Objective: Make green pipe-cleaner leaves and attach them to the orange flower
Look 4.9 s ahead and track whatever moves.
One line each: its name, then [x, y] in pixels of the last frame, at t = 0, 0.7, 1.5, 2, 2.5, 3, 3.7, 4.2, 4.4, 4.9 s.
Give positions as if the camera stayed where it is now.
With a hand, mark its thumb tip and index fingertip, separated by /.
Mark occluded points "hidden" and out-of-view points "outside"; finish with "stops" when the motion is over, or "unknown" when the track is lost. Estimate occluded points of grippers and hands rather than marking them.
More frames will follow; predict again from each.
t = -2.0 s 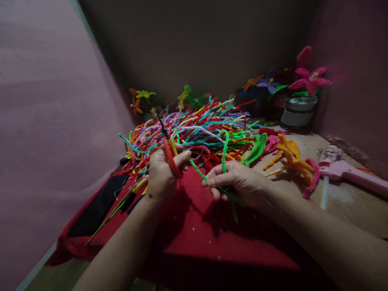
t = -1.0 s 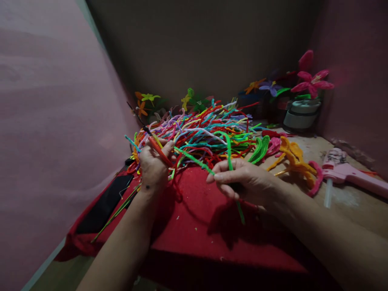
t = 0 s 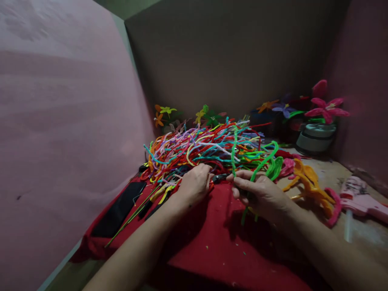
green pipe cleaners: [242, 174] [250, 175] [259, 186] [255, 189] [255, 187] [255, 200] [263, 184] [262, 184] [259, 185] [262, 175]
left hand: [211, 174]/[212, 174] [244, 186]/[238, 194] [245, 209]/[237, 220] [256, 203]/[258, 221] unknown
right hand: [233, 179]/[229, 179] [248, 162]/[232, 165] [281, 141]/[279, 156] [270, 147]/[265, 152] [268, 147]/[263, 152] [269, 148]/[265, 160] [309, 132]/[306, 149] [318, 133]/[316, 138] [318, 133]/[317, 139] [332, 124]/[321, 135]

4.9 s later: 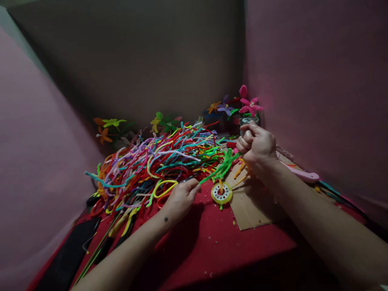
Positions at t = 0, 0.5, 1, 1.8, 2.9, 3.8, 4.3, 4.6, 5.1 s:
green pipe cleaners: [217, 171] [222, 174] [213, 159] [221, 177] [200, 173] [216, 157] [198, 184] stops
left hand: [201, 188]/[200, 198] [207, 183]/[205, 192] [198, 176]/[198, 185] [211, 201]/[209, 212] [197, 187]/[201, 196] [189, 187]/[186, 195] [198, 187]/[197, 192] stops
right hand: [251, 121]/[246, 130] [239, 130]/[235, 139] [245, 126]/[246, 121] [228, 137]/[230, 142] [198, 164]/[197, 167] [214, 151]/[214, 153] [196, 177]/[197, 181] [195, 179]/[194, 184] [196, 180]/[197, 186]

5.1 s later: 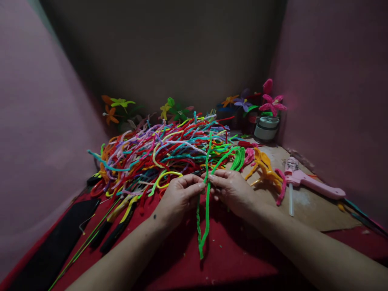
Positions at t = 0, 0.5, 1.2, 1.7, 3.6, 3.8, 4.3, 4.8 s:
green pipe cleaners: [207, 182] [207, 183] [209, 189] [207, 183] [227, 169] [221, 169] [223, 164] [216, 171]
left hand: [208, 184]/[206, 188] [206, 185]/[206, 189] [208, 192]/[213, 186] [206, 186]/[210, 182] [242, 153]/[236, 162] [239, 149]/[234, 153] [202, 140]/[204, 145] [180, 143]/[184, 147]
right hand: [207, 176]/[206, 182] [206, 176]/[206, 181] [204, 183]/[199, 175] [208, 188]/[198, 170] [208, 176]/[208, 187] [212, 177]/[209, 176] [221, 172]/[222, 164] [218, 166]/[215, 165]

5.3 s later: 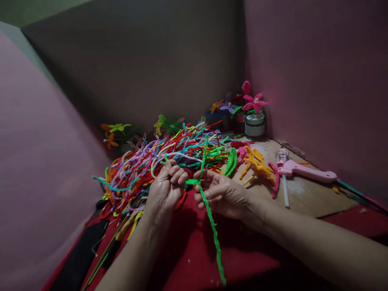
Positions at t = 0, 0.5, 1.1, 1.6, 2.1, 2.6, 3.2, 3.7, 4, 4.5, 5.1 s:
green pipe cleaners: [199, 183] [198, 183] [204, 187] [211, 188] [203, 186] [205, 189] [210, 197] [215, 180] [202, 171] [209, 171] [198, 181]
left hand: [171, 163]/[172, 163] [175, 163]/[178, 164] [178, 163]/[181, 165] [222, 191]/[219, 190] [202, 177]/[201, 183] [206, 179]/[201, 190] [190, 170]/[195, 172] [165, 162]/[185, 160] [160, 170]/[164, 170] [139, 171]/[147, 172] [114, 160]/[129, 160]
right hand: [204, 200]/[198, 176] [201, 177]/[201, 179] [219, 155]/[209, 175] [213, 169]/[195, 172] [209, 166]/[209, 167] [206, 170]/[205, 184] [214, 158]/[212, 161] [221, 136]/[224, 138] [229, 139]/[238, 139] [244, 135]/[251, 137] [242, 167]/[248, 162]

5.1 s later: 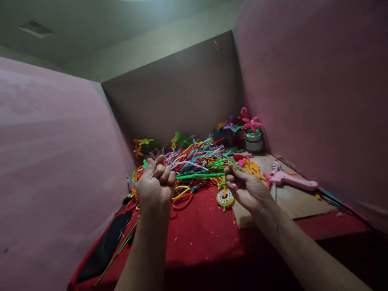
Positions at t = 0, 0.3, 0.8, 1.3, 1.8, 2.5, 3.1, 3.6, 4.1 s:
green pipe cleaners: [199, 175] [197, 172] [195, 172] [186, 166] [199, 165] [190, 172] [188, 178] [192, 181] [201, 181]
left hand: [152, 159]/[161, 159] [149, 141]/[162, 143] [146, 141]/[156, 143] [158, 127]/[173, 133] [195, 154]/[200, 153] [191, 163]/[190, 166] [185, 166]/[185, 168] [190, 168]/[192, 170] [199, 174]/[201, 173]
right hand: [231, 169]/[234, 166] [233, 178]/[236, 172] [229, 183]/[235, 179] [223, 164]/[220, 150] [196, 169]/[198, 176] [196, 188]/[194, 193] [197, 195]/[195, 201] [195, 188]/[193, 187] [201, 181]/[203, 183]

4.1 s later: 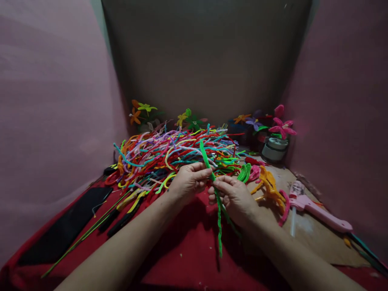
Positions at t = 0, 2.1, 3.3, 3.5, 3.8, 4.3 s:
green pipe cleaners: [214, 181] [230, 181] [216, 184] [217, 185] [216, 185] [211, 188]
left hand: [214, 172]/[215, 171] [209, 181]/[224, 177] [211, 186]/[217, 187] [212, 187]/[217, 188] [211, 188]/[211, 192] [216, 190]/[209, 195]
right hand: [214, 182]/[215, 184] [220, 188]/[219, 185] [220, 189]/[222, 190] [220, 189]/[222, 190] [220, 189]/[222, 191] [221, 198]/[216, 202]

